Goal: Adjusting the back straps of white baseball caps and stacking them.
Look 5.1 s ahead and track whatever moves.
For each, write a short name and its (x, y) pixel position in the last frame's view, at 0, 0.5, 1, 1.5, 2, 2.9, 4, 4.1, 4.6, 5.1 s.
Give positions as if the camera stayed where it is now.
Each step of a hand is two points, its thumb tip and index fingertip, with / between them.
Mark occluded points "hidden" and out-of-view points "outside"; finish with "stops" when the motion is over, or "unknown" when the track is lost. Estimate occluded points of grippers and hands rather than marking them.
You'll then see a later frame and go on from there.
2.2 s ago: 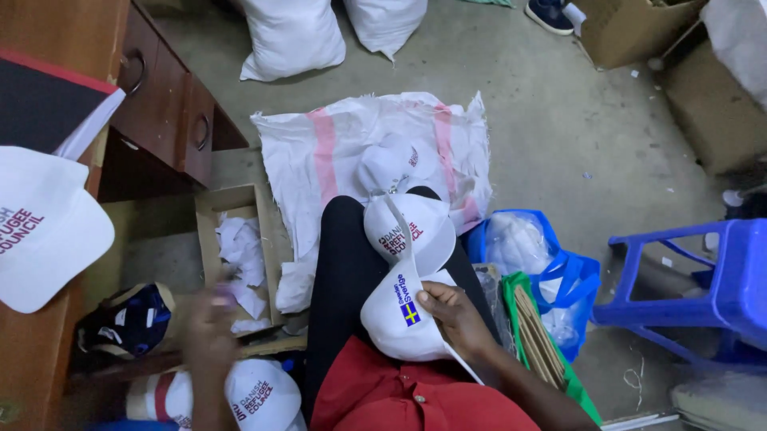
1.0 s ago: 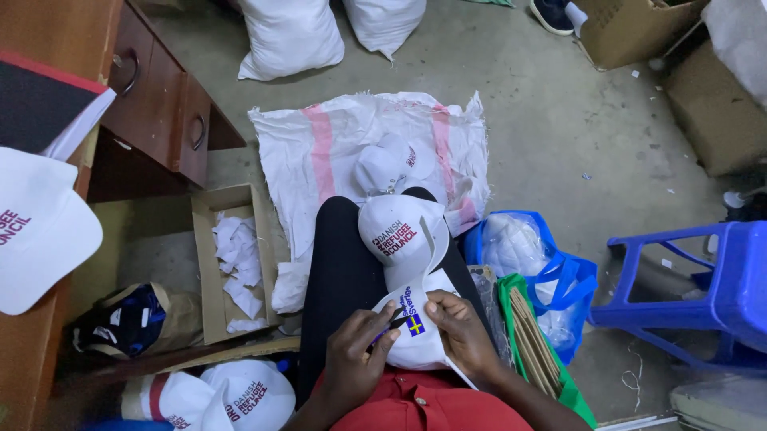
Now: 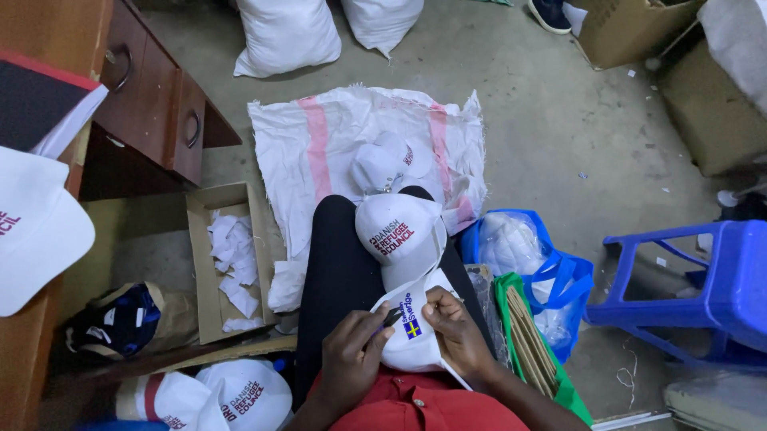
white baseball cap with Swedish flag logo: (412, 328) (410, 326) (413, 321) (409, 316) (436, 319) (430, 287) (426, 287) (426, 289) (418, 286) (427, 278)
purple thread snips: (391, 318) (385, 316) (171, 298) (19, 326) (26, 353) stops
left hand: (389, 331)/(387, 305) (390, 326)/(390, 304) (199, 298)/(180, 285) (36, 317)/(26, 327) (362, 292)/(386, 288) (395, 311)/(392, 289) (395, 312)/(387, 284) (370, 307)/(367, 271) (335, 322)/(381, 300) (404, 306)/(387, 290)
right hand: (426, 310)/(420, 307) (423, 309)/(416, 308) (430, 302)/(420, 299) (419, 304)/(412, 300) (404, 333)/(381, 358) (437, 285)/(427, 286) (419, 286)/(409, 278) (419, 289)/(411, 268) (422, 284)/(417, 275) (415, 288)/(410, 275)

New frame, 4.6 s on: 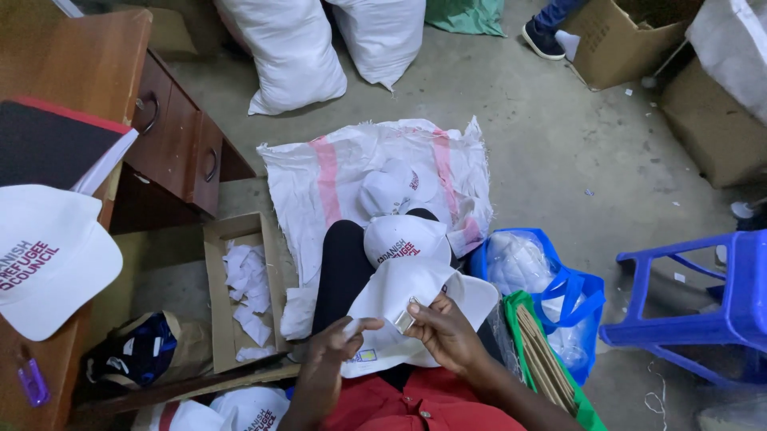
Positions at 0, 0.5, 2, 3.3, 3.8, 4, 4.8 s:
left hand: (327, 347)/(375, 325) (396, 329)/(379, 314) (380, 332)/(379, 337) (387, 338)/(391, 339) (380, 343)/(376, 329) (390, 344)/(394, 326) (371, 344)/(378, 344)
right hand: (415, 307)/(410, 299) (408, 311)/(403, 299) (406, 314)/(405, 292) (406, 321)/(405, 301) (400, 327)/(405, 306) (395, 331)/(398, 322) (403, 350)/(393, 327)

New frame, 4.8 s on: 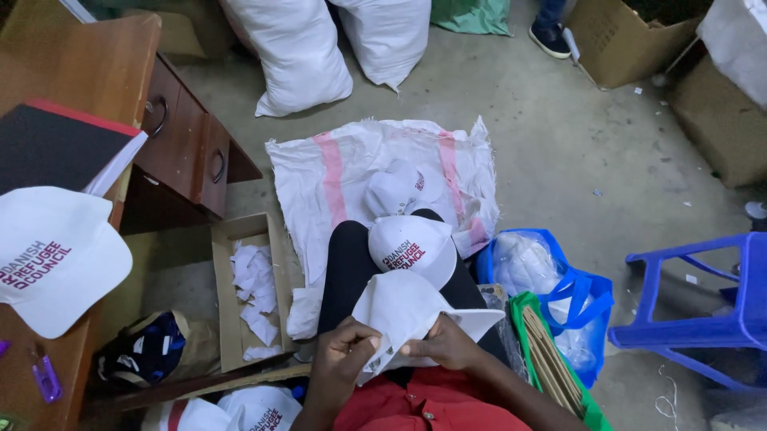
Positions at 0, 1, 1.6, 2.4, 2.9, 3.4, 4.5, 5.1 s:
white baseball cap with Swedish flag logo: (410, 314) (417, 304) (417, 297) (400, 313) (420, 333) (408, 289) (403, 304) (428, 349)
left hand: (375, 345)/(382, 344) (382, 329)/(379, 336) (395, 329)/(370, 311) (411, 360)/(399, 326) (398, 302)/(398, 286) (421, 336)/(420, 303) (417, 346)/(414, 316) (388, 284)/(394, 254)
right hand: (406, 351)/(397, 328) (408, 346)/(407, 335) (416, 321)/(418, 282) (412, 323)/(410, 284) (432, 330)/(426, 292) (417, 301)/(410, 275) (432, 290)/(409, 273) (454, 297)/(447, 304)

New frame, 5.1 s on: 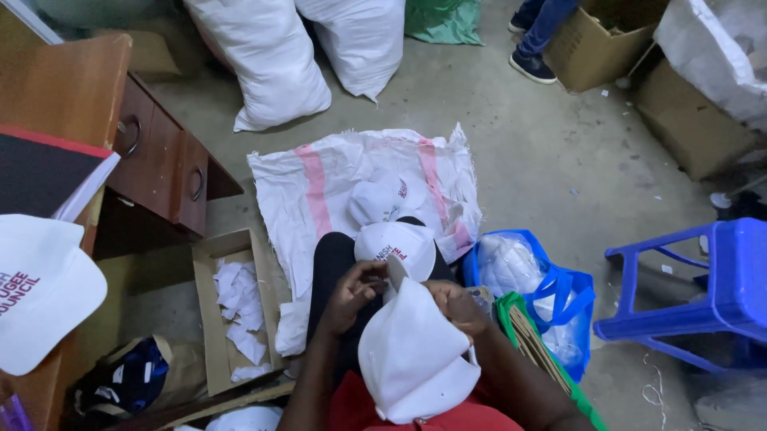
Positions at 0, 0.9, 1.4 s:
white baseball cap with Swedish flag logo: (413, 350) (342, 350) (265, 415)
left hand: (370, 287)/(375, 256) (289, 312)/(306, 313) (249, 380)/(249, 381)
right hand: (437, 296)/(431, 303) (383, 394)/(365, 393) (438, 254)/(429, 259)

